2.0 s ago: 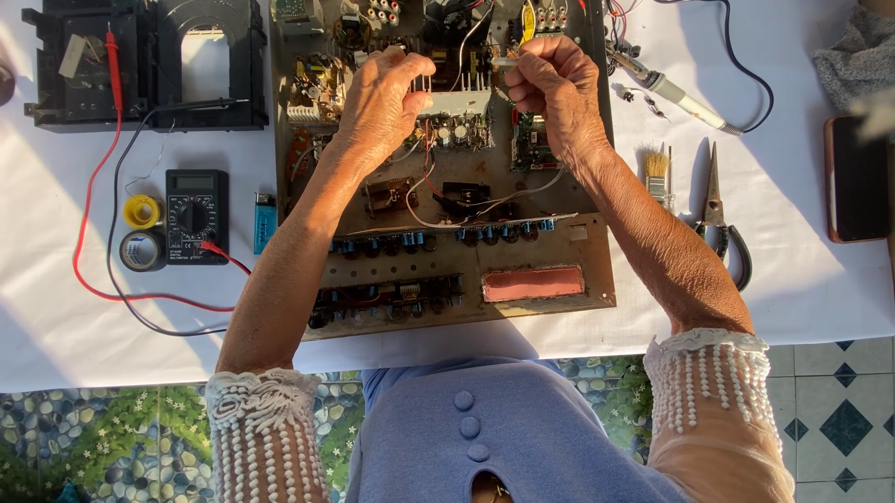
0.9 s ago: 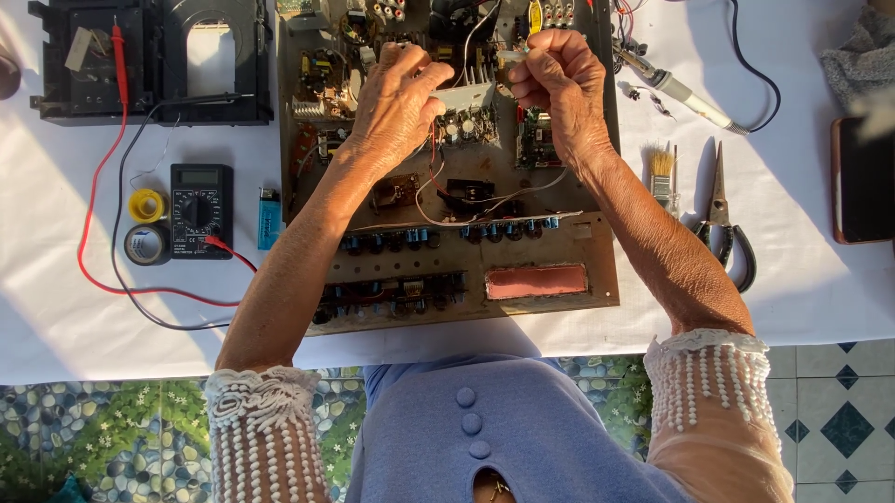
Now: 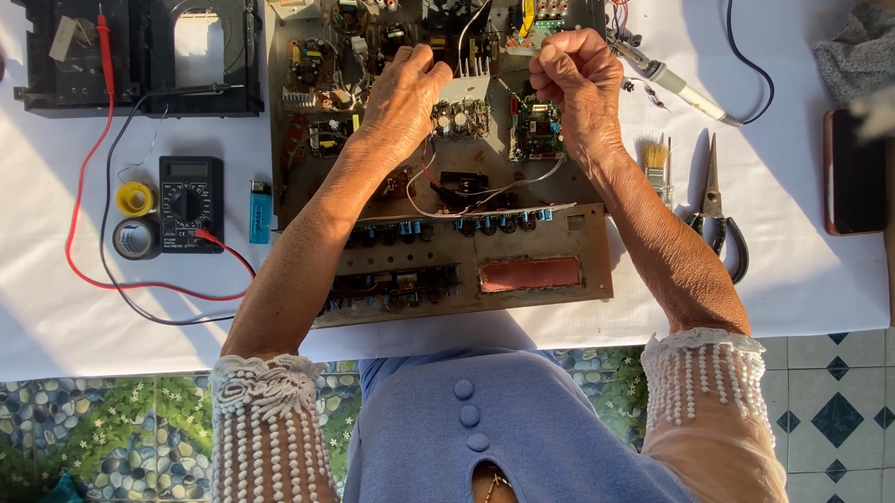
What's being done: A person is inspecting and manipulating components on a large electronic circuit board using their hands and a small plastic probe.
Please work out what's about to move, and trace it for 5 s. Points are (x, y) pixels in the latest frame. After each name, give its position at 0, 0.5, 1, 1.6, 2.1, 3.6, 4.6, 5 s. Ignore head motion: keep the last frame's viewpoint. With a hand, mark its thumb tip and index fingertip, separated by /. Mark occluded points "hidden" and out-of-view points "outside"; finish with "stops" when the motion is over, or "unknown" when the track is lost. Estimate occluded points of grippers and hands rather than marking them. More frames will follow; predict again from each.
translucent white glue stick: (522, 52) (519, 58) (528, 63) (580, 74) (575, 79) (527, 125) (505, 162) (498, 158)
blue lighter: (260, 212) (260, 212) (260, 212) (260, 212) (260, 212) (388, 178) (459, 198) (463, 181)
left hand: (412, 90)/(443, 70) (424, 93)/(439, 60) (415, 78)/(431, 45) (439, 103)/(445, 69) (228, 172)/(224, 159) (402, 188)/(420, 164) (488, 190)/(470, 210) (476, 190)/(473, 191)
right hand: (547, 49)/(551, 52) (539, 53)/(543, 55) (553, 60)/(557, 63) (603, 69)/(605, 70) (595, 82)/(605, 80) (558, 122)/(568, 109) (542, 148)/(544, 140) (527, 151)/(528, 136)

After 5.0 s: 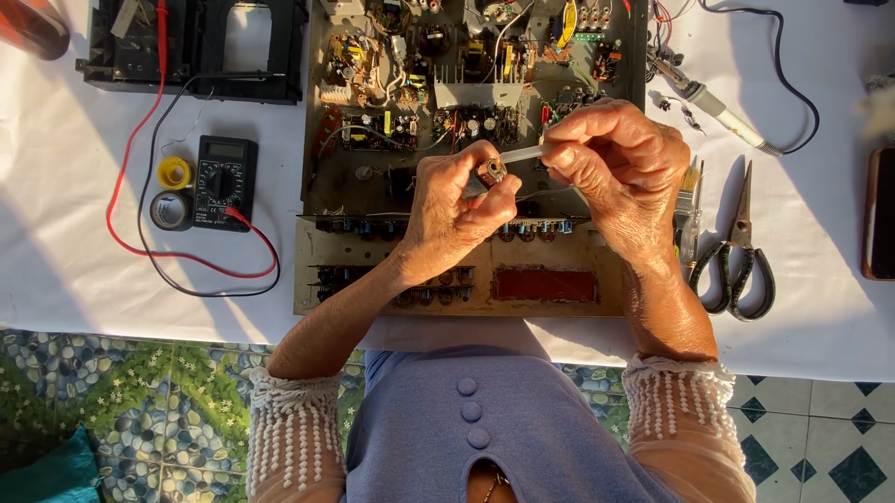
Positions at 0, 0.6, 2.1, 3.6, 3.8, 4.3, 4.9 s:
translucent white glue stick: (526, 154) (521, 156) (519, 145) (620, 94) (625, 80) (621, 75) (626, 111)
blue lighter: (488, 175) (486, 173) (485, 171) (283, 201) stops
left hand: (501, 185)/(497, 186) (497, 184)/(499, 182) (507, 178)/(483, 204) (294, 193)/(271, 176) (267, 155)/(247, 142) (524, 165)/(521, 159) (520, 139)/(537, 141)
right hand: (555, 149)/(558, 134) (554, 146)/(557, 139) (544, 141)/(549, 127) (654, 87)/(665, 80) (652, 71)/(664, 68) (646, 67)/(646, 67) (646, 107)/(646, 106)

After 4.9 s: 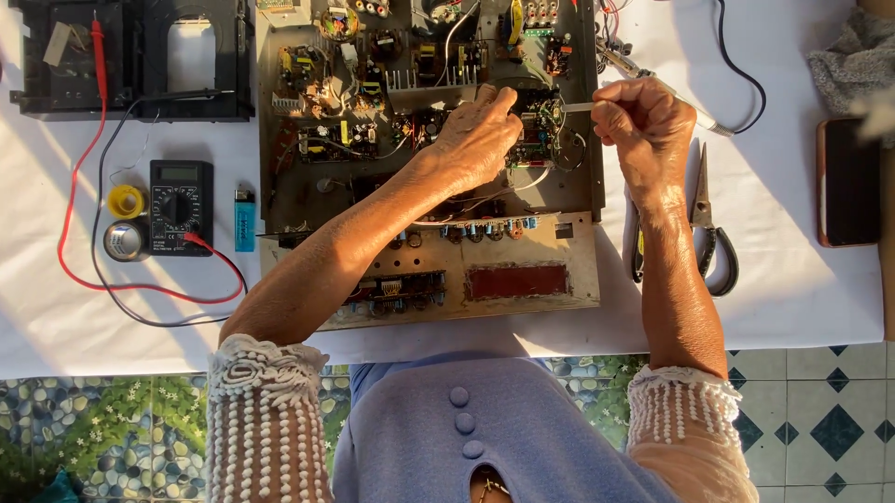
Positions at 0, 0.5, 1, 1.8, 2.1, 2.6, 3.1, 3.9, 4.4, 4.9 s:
translucent white glue stick: (579, 108) (541, 87) (512, 96) (493, 85) (493, 89) (486, 92) (483, 93) (486, 104) (485, 104) hidden
small circuit board with silver heatsink: (431, 110) (436, 109) (436, 109) (436, 109) (436, 109) (449, 113) (452, 113) (458, 118) stops
left hand: (482, 140)/(499, 141) (487, 166)/(501, 140) (485, 197)/(487, 205) (493, 195)/(482, 205) (435, 96)/(431, 82) (412, 96)/(429, 100) (420, 112)/(443, 86) (421, 107)/(445, 84) (426, 101)/(446, 82) (429, 106)/(447, 77)
right hand: (598, 102)/(598, 101) (553, 75)/(550, 72) (523, 80)/(519, 81) (502, 65)/(503, 68) (502, 69)/(502, 73) (495, 76)/(493, 80) (499, 80)/(492, 82) (501, 88)/(494, 92) (493, 96)/(497, 101) (483, 94)/(494, 106)

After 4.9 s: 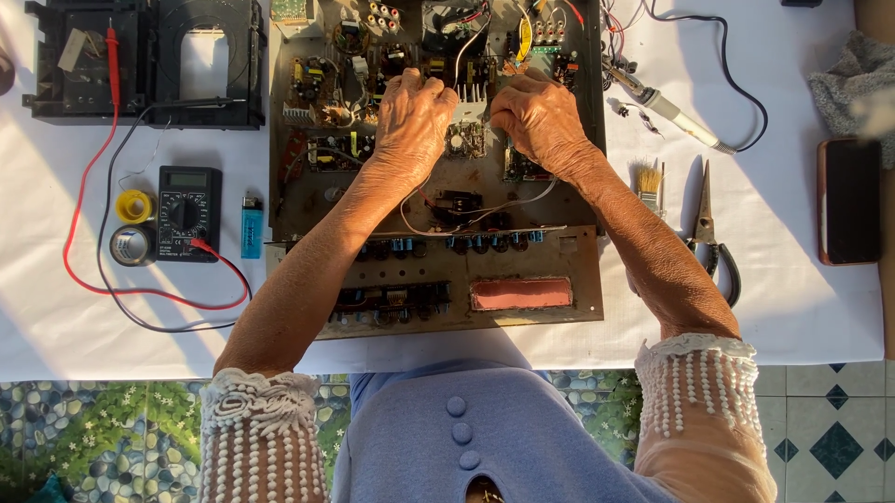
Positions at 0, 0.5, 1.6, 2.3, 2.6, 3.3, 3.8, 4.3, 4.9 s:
translucent white glue stick: hidden hidden hidden (499, 108) (497, 108) (489, 161) (489, 146) (482, 171) (498, 133)
right hand: (486, 109)/(496, 121) (482, 114)/(498, 117) (500, 129)/(503, 121) (497, 138)/(499, 137) (498, 140)/(500, 137) (498, 146)/(503, 150) (501, 137)/(501, 151) (493, 152)/(488, 162) (507, 120)/(509, 126)

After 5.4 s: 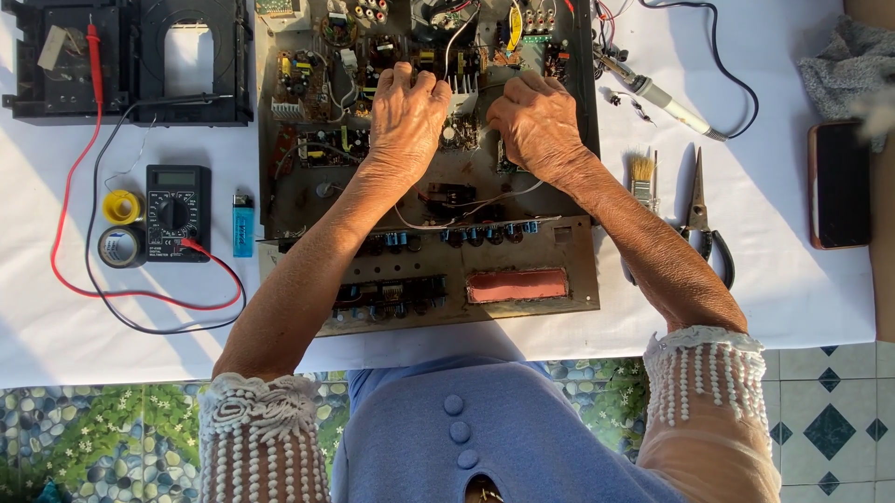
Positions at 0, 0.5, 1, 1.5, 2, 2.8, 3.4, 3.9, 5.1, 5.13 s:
translucent white glue stick: (485, 127) (496, 106) (513, 106) (502, 124) (482, 93) (369, 117) hidden hidden hidden hidden
small circuit board with silver heatsink: (457, 120) (455, 121) (453, 121) (452, 122) (438, 120) (411, 115) stops
left hand: (421, 115)/(436, 85) (418, 116)/(433, 85) (418, 104)/(426, 87) (427, 102)/(424, 91) (483, 107)/(486, 89) (346, 132)/(350, 140) (360, 139)/(375, 126) (356, 133)/(372, 125) (343, 142)/(368, 138) (345, 141)/(370, 138)
right hand: (496, 116)/(496, 120) (510, 85)/(508, 94) (529, 101)/(524, 95) (520, 116)/(511, 116) (498, 92)/(483, 107) (447, 107)/(418, 70) (437, 150)/(421, 84) (439, 140)/(420, 83) stops

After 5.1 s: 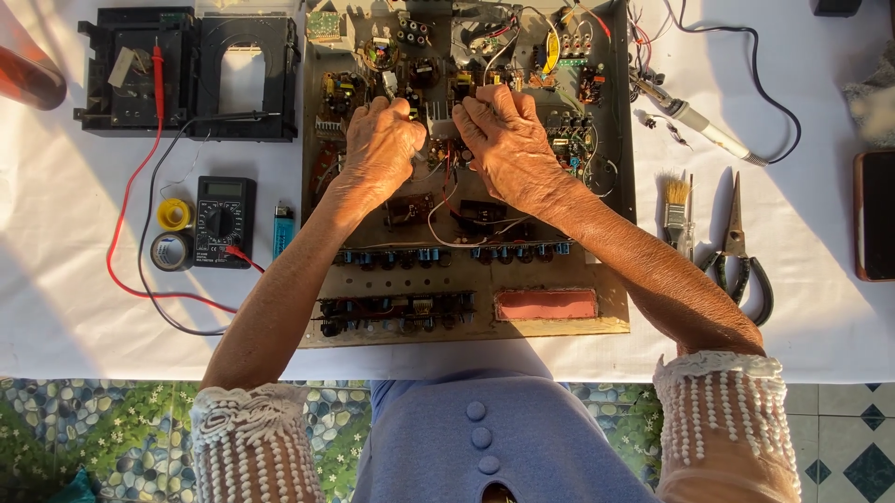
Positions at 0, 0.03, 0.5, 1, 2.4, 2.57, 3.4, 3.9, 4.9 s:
translucent white glue stick: hidden hidden hidden hidden (408, 161) (400, 161) (403, 180) (415, 172) (395, 191)
small circuit board with silver heatsink: (442, 138) (442, 138) (442, 140) (441, 139) (442, 140) (441, 140) (447, 146) (466, 137) (466, 137)
left hand: (380, 158)/(404, 156) (382, 158)/(406, 155) (396, 149)/(406, 141) (397, 153)/(407, 150) (369, 162)/(387, 171) (364, 158)/(386, 171) (385, 191)/(388, 175) (412, 190)/(400, 171) (291, 229)/(271, 237)
right hand: (471, 158)/(458, 110) (470, 159)/(458, 110) (471, 162)/(458, 110) (471, 160)/(458, 111) (472, 162)/(458, 112) (474, 160)/(457, 109) (452, 151)/(443, 126) (413, 189)/(408, 174) (412, 191)/(409, 181)

